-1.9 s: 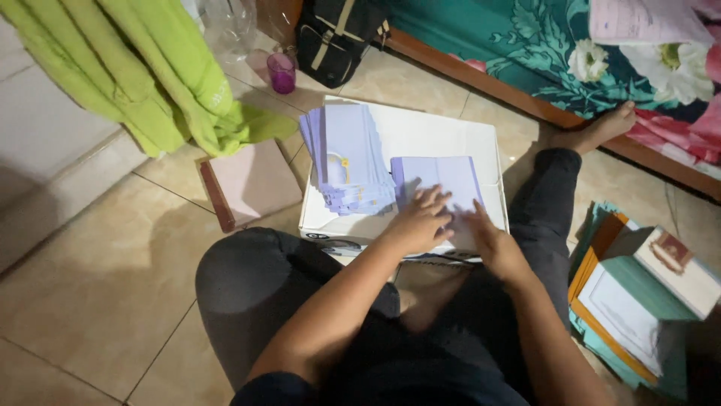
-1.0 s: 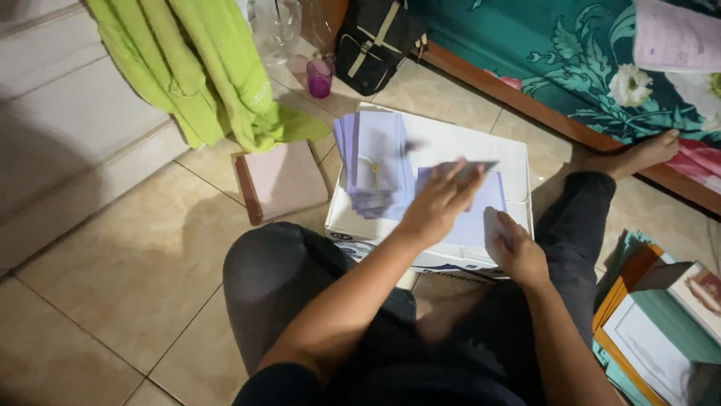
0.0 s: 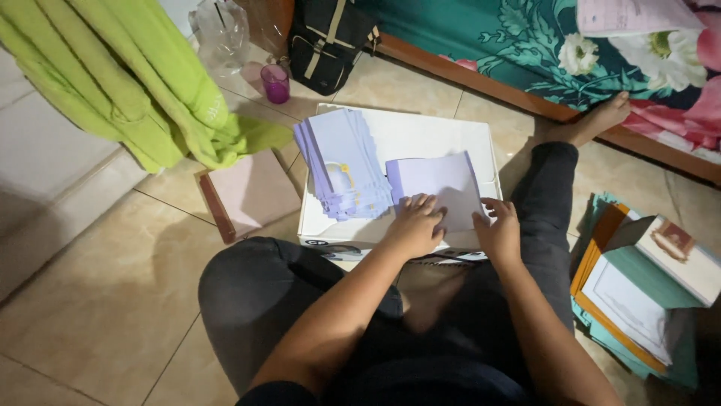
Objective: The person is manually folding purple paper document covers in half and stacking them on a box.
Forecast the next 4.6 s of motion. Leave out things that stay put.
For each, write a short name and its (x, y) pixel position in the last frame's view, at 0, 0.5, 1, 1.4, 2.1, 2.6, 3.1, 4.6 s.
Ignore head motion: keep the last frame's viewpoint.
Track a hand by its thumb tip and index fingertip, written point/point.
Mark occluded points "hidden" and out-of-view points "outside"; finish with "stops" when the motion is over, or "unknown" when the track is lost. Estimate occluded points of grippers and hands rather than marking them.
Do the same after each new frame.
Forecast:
purple paper cover: (434, 192) (422, 190) (411, 185) (410, 186) (424, 206) (352, 149) stops
purple paper cover: hidden (453, 188) (453, 188) (453, 188) (453, 188) (453, 188) (439, 191) (412, 185)
left hand: (444, 232)/(442, 214) (443, 215)/(433, 196) (431, 223)/(427, 201) (430, 221)/(427, 200) (435, 245)/(453, 236) (381, 184)/(384, 166) (441, 228)/(439, 205) (423, 220)/(425, 196)
right hand: (474, 217)/(483, 203) (473, 210)/(454, 202) (439, 191)/(426, 170) (461, 246)/(448, 235) (470, 221)/(470, 208) (474, 222)/(474, 206) (466, 221)/(484, 210) (434, 205)/(427, 178)

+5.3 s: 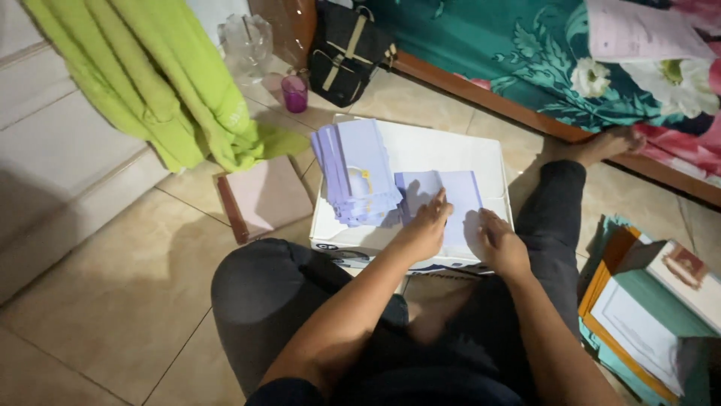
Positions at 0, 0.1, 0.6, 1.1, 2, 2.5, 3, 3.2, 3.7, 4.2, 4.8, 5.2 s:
purple paper cover: (420, 197) (423, 184) (362, 156) (359, 162) (359, 162) (359, 162) (359, 162) (359, 162) (359, 162) (359, 162) hidden hidden
purple paper cover: (461, 202) (461, 202) (461, 202) (451, 200) (440, 204) (442, 204) (416, 196) (417, 195) (419, 193) (424, 195) (365, 160) (360, 160)
left hand: (439, 226)/(446, 211) (437, 210)/(452, 181) (405, 188)/(390, 167) (449, 239)/(449, 219) (448, 239)/(451, 223) (447, 239)/(450, 222) (433, 231)/(433, 215) (436, 233)/(435, 216) (442, 230)/(449, 218) (441, 217)/(450, 193) (416, 192)/(399, 168) (456, 237)/(454, 217)
right hand: (478, 232)/(479, 223) (479, 236)/(481, 218) (461, 238)/(496, 223) (469, 234)/(487, 214) (494, 221)/(493, 218) (487, 232)/(493, 215) (450, 241)/(444, 229) (442, 209)/(438, 189) (485, 238)/(487, 209) (471, 233)/(470, 214) (470, 235)/(503, 230) (468, 235)/(497, 229)

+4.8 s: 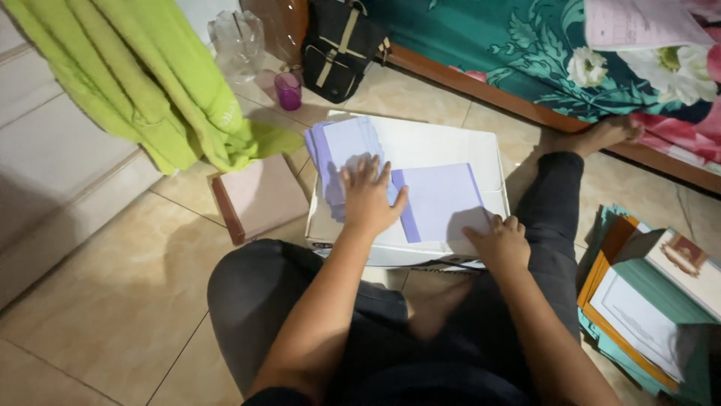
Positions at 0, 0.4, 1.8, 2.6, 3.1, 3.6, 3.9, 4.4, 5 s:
purple paper cover: (439, 202) (433, 197) (409, 194) (430, 184) (348, 156) stops
left hand: (405, 191)/(388, 166) (447, 234)/(446, 214) (420, 220)/(425, 206) (436, 194)/(452, 171) (397, 195)/(381, 158) (440, 232)/(437, 210) (441, 234)/(438, 225) stops
right hand: (462, 231)/(496, 225) (460, 231)/(489, 224) (439, 223)/(432, 205) (463, 229)/(464, 214) (462, 232)/(488, 217) (463, 228)/(483, 213) (483, 217)/(483, 203) (484, 218)/(479, 202) (478, 223)/(482, 203)

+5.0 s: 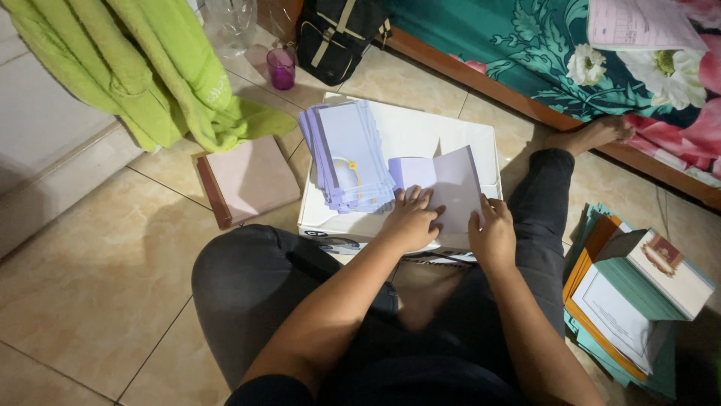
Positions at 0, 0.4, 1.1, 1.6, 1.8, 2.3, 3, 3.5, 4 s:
purple paper cover: (439, 191) (430, 190) (411, 182) (410, 186) (410, 182) (356, 113) (347, 146) stops
purple paper cover: hidden (450, 185) (450, 185) (450, 185) (450, 185) (450, 185) (436, 190) (406, 184) (409, 184)
left hand: (439, 227)/(435, 216) (432, 213)/(431, 196) (427, 214)/(427, 202) (448, 233)/(446, 216) (454, 239)/(450, 206) (389, 154)/(402, 130) (442, 229)/(441, 215) (429, 218)/(434, 194) (436, 216)/(429, 202)
right hand: (477, 216)/(482, 196) (475, 208)/(458, 196) (438, 185)/(426, 164) (466, 224)/(470, 207) (466, 220)/(472, 200) (463, 223)/(482, 202) (465, 210)/(477, 192) (443, 226)/(444, 218) (442, 192)/(431, 169)

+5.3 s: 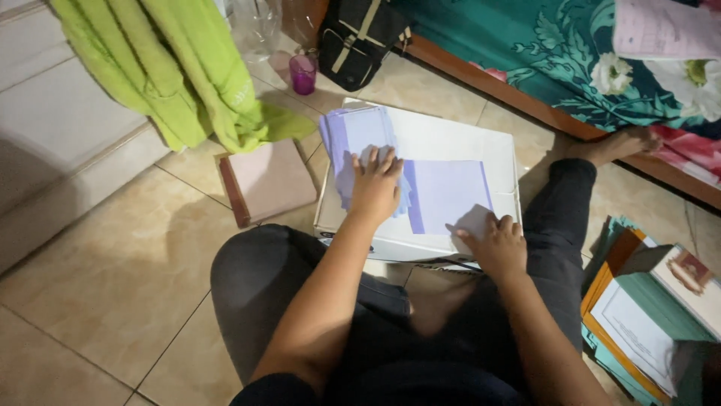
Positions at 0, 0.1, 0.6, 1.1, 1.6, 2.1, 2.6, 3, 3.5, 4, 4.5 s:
stack of folded purple covers: (358, 160) (358, 160) (358, 160) (358, 160) (358, 160) (358, 160) (358, 160) (359, 167) (371, 171) (390, 160) (421, 181)
purple paper cover: (448, 197) (448, 197) (442, 196) (418, 189) (429, 190) (431, 190) (462, 174) (367, 159) (364, 163) (387, 165) (425, 198)
left hand: (396, 188)/(401, 163) (416, 196)/(406, 166) (448, 240)/(447, 226) (443, 197)/(433, 170) (438, 227)/(439, 213) (435, 223)/(440, 211) (428, 188)/(433, 169) (350, 146)/(325, 153) (372, 163)/(337, 149) (382, 156)/(336, 140) (411, 184)/(385, 149)
right hand: (459, 234)/(492, 217) (457, 236)/(492, 218) (453, 233)/(489, 215) (450, 218)/(450, 209) (450, 194)/(444, 173) (453, 218)/(467, 214) (494, 183)/(498, 172) (392, 165)/(405, 162) (379, 164)/(398, 164) (402, 172)/(419, 157) (427, 196)/(444, 181)

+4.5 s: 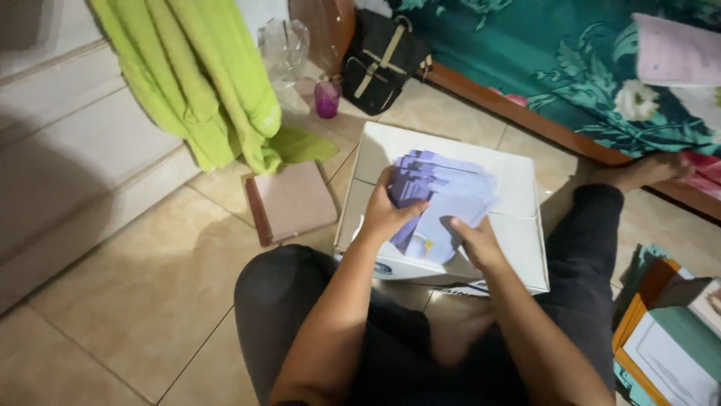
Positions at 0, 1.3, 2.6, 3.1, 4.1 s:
stack of folded purple covers: (439, 204) (443, 205) (443, 206) (449, 215) (442, 208)
left hand: (429, 206)/(404, 171) (445, 211)/(422, 189) (433, 227)/(400, 174) (430, 232)/(411, 186) (427, 226)/(412, 186)
right hand: (445, 218)/(463, 204) (433, 222)/(465, 195) (456, 222)/(479, 202) (471, 240)/(489, 199) (424, 235)/(439, 177)

